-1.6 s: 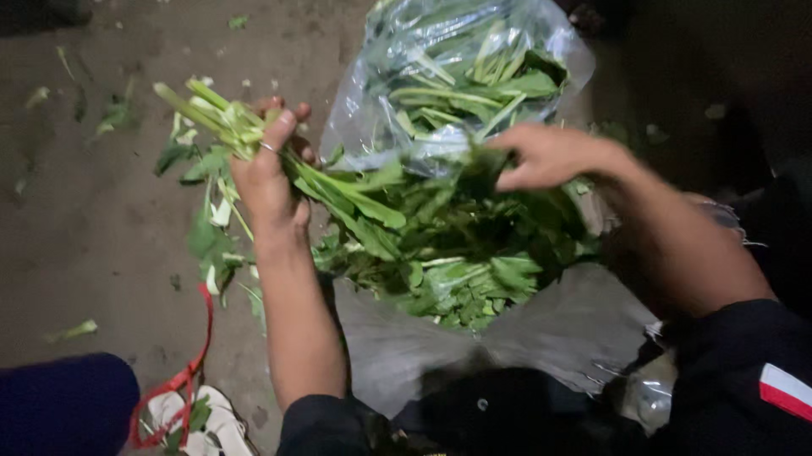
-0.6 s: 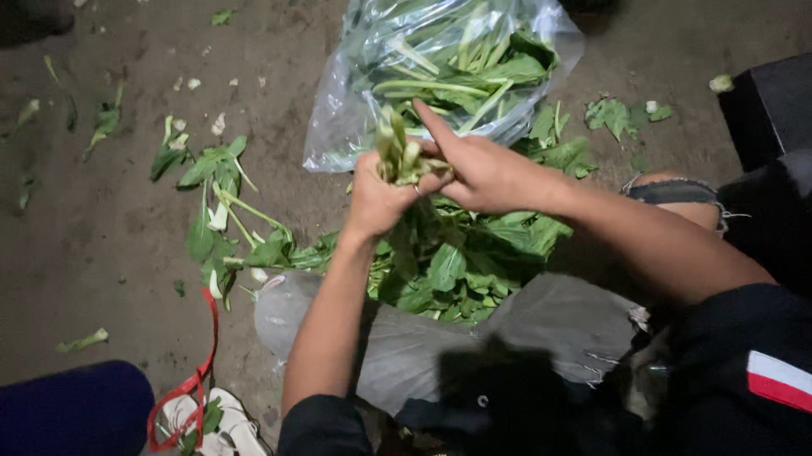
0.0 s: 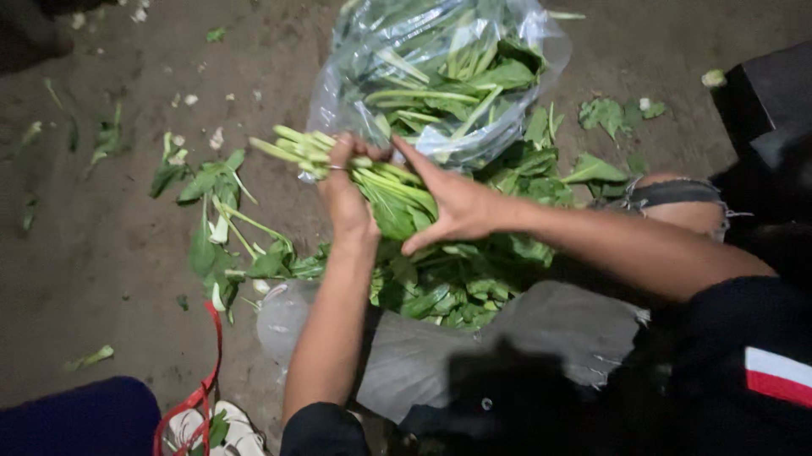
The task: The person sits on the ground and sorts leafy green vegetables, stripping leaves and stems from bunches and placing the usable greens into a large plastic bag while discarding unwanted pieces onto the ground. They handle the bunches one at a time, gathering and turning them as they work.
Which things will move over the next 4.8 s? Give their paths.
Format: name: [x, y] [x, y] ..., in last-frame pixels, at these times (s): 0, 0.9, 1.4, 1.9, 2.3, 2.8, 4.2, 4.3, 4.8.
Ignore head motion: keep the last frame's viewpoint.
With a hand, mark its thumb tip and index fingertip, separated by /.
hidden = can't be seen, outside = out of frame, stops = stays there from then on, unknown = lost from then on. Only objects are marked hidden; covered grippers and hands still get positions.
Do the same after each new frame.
large clear plastic bag: [441, 76] [406, 86] [388, 65] [398, 122] [390, 144] stops
thick bunch of leafy greens: [362, 177] [505, 6] [425, 55] [408, 96] hidden hidden hidden hidden hidden
bunch of long-stemmed greens: hidden hidden hidden hidden hidden hidden hidden [437, 222] [389, 199]
left hand: [346, 137]/[350, 137] [333, 129]/[300, 132] [293, 79]/[302, 71] [314, 111]/[285, 103] [304, 137]/[297, 142] [299, 126]/[294, 143] [413, 196]/[402, 187] [435, 226]/[423, 191] [393, 185]/[396, 180]
right hand: [412, 249]/[403, 137] [497, 36]/outside [444, 49]/[422, 15] [457, 65]/[450, 39] [472, 267]/[429, 245] [462, 229]/[434, 208] [487, 228]/[488, 221] [478, 226]/[472, 214] [454, 212]/[435, 174]

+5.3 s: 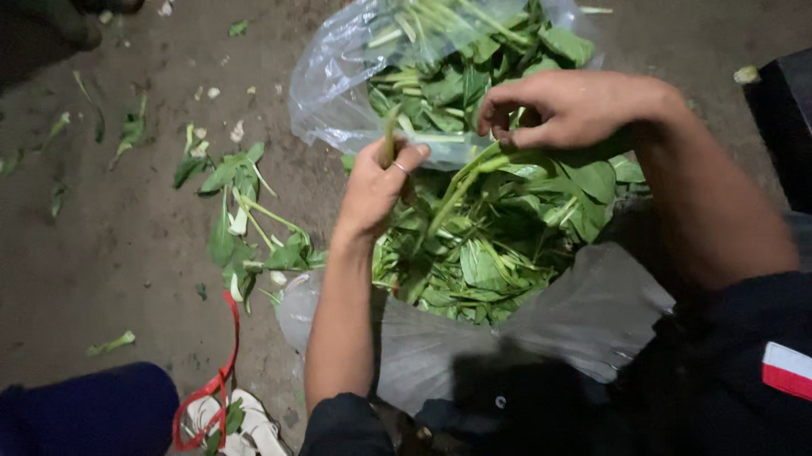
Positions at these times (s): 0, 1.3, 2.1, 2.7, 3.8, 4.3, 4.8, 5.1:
bunch of long-stemmed greens: [403, 184] [404, 193] [313, 182] [319, 160] [319, 164] [328, 165] [371, 157] [407, 166]
left hand: [413, 150]/[411, 162] [395, 170]/[412, 159] [297, 143]/[317, 131] [310, 130]/[336, 132] [298, 134]/[329, 133] [308, 135]/[337, 138] [407, 145]/[385, 106] [473, 188]/[405, 90]
right hand: [513, 145]/[484, 131] [538, 131]/[516, 78] [484, 183]/[475, 177] [472, 237]/[456, 241] [460, 237]/[450, 229] [492, 278]/[490, 268] [449, 139]/[439, 143] [447, 153]/[437, 145]

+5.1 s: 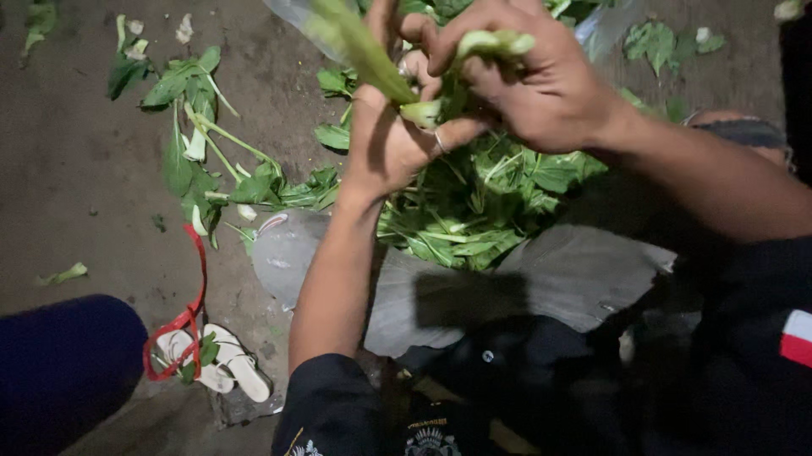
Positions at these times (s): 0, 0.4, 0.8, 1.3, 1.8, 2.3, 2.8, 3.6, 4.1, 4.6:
bunch of long-stemmed greens: [409, 99] [437, 86] [340, 78] [353, 70] [448, 70] [392, 68] [387, 74] [406, 79] [378, 95] [385, 101]
left hand: [489, 135]/outside [458, 86]/[466, 78] [322, 38]/[361, 62] [335, 23]/[365, 41] [480, 70]/[482, 52] [422, 26]/[425, 23] [418, 37]/[420, 36] [441, 71]/[451, 56] [404, 62]/[413, 42] [393, 67]/[389, 93]
right hand: [462, 85]/[449, 73] [483, 57]/[463, 32] [442, 151]/[443, 114] [537, 304]/[519, 291] [498, 20]/outside [490, 186]/[482, 178] [494, 214]/[485, 212] [466, 49]/[447, 37] [512, 180]/[492, 161] [446, 243]/[405, 243]

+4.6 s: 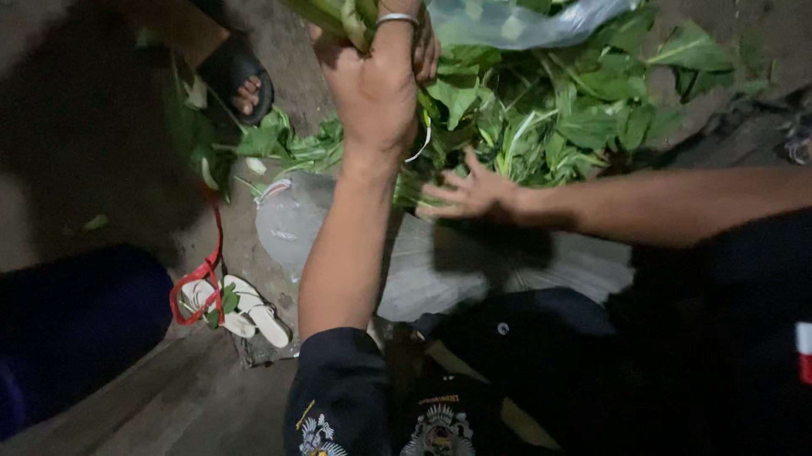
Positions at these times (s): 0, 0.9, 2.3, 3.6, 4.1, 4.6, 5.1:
bunch of long-stemmed greens: [393, 44] [378, 45] [486, 143] [448, 31] [434, 25] [417, 12] [522, 50]
left hand: outside/[399, 32] outside/[388, 31] [530, 162]/[586, 135] outside outside outside [491, 36]/outside
right hand: [466, 207]/[421, 206] [627, 91]/[593, 66] [522, 106]/[489, 78] outside outside [477, 109]/outside [510, 46]/outside

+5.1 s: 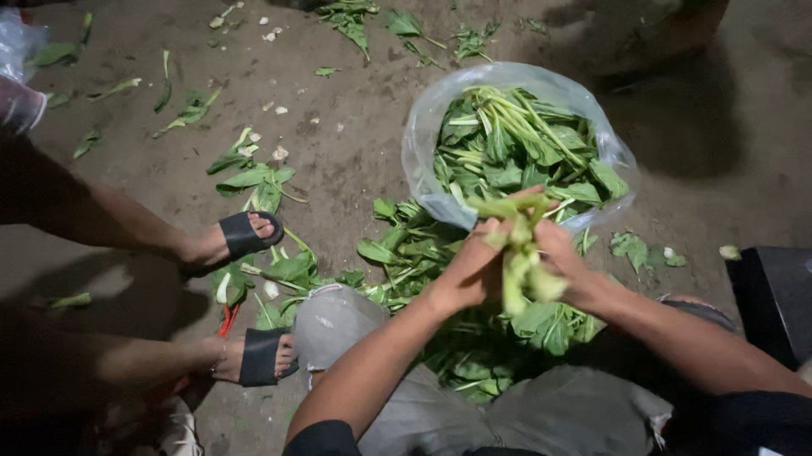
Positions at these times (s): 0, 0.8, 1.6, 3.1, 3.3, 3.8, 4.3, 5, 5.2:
large clear plastic bag: [520, 146] [524, 158] [512, 203] [512, 248] stops
bunch of long-stemmed greens: [523, 253] [508, 168] [512, 188] hidden hidden hidden hidden hidden hidden
small bunch of green stalks: hidden hidden hidden hidden hidden hidden [460, 334] [486, 263] [464, 258]
left hand: [521, 232]/[542, 194] [429, 148]/[429, 141] [419, 152]/[410, 167] [335, 156]/[338, 144] [324, 161]/[328, 147] [375, 179]/[380, 175] [400, 198]/[372, 176] [496, 242]/[489, 221] [457, 212]/[462, 213]
right hand: [511, 254]/[510, 230] [516, 136]/[508, 124] [547, 167]/[544, 164] [459, 304]/[447, 268] [453, 301]/[445, 259] [521, 302]/[518, 297] [466, 384]/[463, 376] [492, 266]/[486, 248] [456, 307]/[440, 304]

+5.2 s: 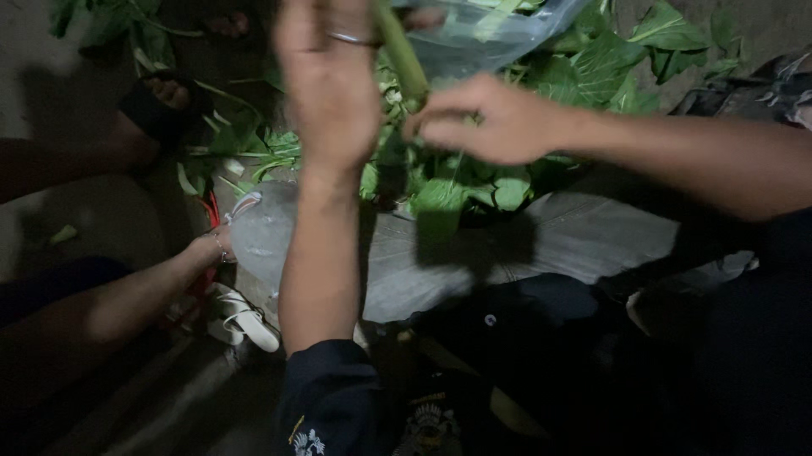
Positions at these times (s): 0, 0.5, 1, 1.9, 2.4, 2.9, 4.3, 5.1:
small bunch of green stalks: [403, 70] [370, 60] [341, 57] [343, 52] outside outside [439, 18] outside
left hand: outside outside/[378, 20] outside outside outside [423, 4]/outside outside outside
right hand: [425, 138]/[406, 135] [476, 147]/[455, 138] [511, 116]/[513, 121] [449, 198]/[428, 197] [449, 163]/[437, 150] [474, 28]/outside [498, 174]/[450, 163] [510, 178]/[476, 93]

